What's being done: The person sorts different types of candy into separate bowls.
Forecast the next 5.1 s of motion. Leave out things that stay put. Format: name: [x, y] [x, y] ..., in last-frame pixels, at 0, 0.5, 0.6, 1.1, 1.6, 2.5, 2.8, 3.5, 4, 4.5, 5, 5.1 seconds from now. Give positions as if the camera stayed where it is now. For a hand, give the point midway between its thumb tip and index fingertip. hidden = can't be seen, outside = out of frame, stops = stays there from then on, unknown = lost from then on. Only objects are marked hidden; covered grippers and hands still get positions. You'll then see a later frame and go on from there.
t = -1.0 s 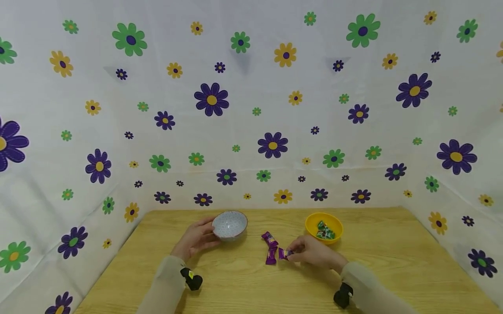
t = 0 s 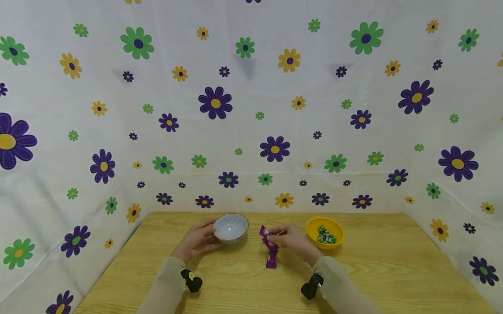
purple wrapped candy: [266, 232] [250, 227] [248, 227] [238, 223] [238, 221] [230, 233] stops
right hand: [259, 230] [244, 226] [241, 226] [233, 223] [232, 220] [235, 220] [241, 221] [256, 227] [261, 245] [263, 251] stops

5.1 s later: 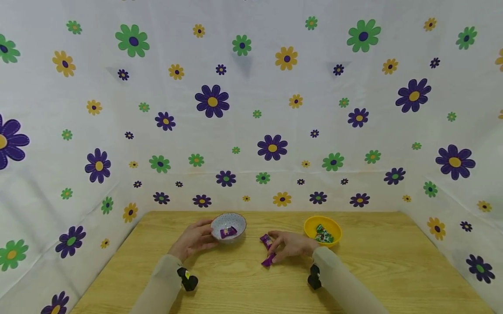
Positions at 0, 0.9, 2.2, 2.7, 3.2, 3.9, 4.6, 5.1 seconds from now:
purple wrapped candy: [270, 259] [264, 242] [241, 228] [238, 225] [235, 226] [233, 233] stops
right hand: [261, 251] [257, 236] [236, 224] [231, 222] [228, 223] [232, 221] [245, 222] [256, 228]

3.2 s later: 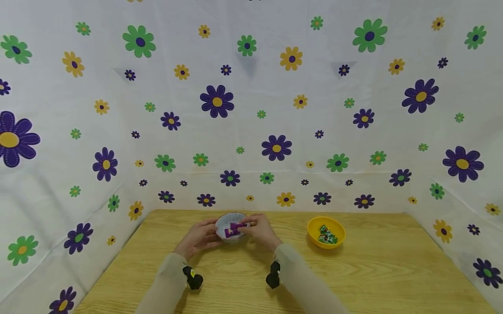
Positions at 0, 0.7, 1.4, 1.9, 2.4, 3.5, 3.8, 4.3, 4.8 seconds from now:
right hand: [232, 222] [236, 220] [249, 222] [259, 227] [261, 236] [264, 237] [264, 238] [263, 237] [260, 234]

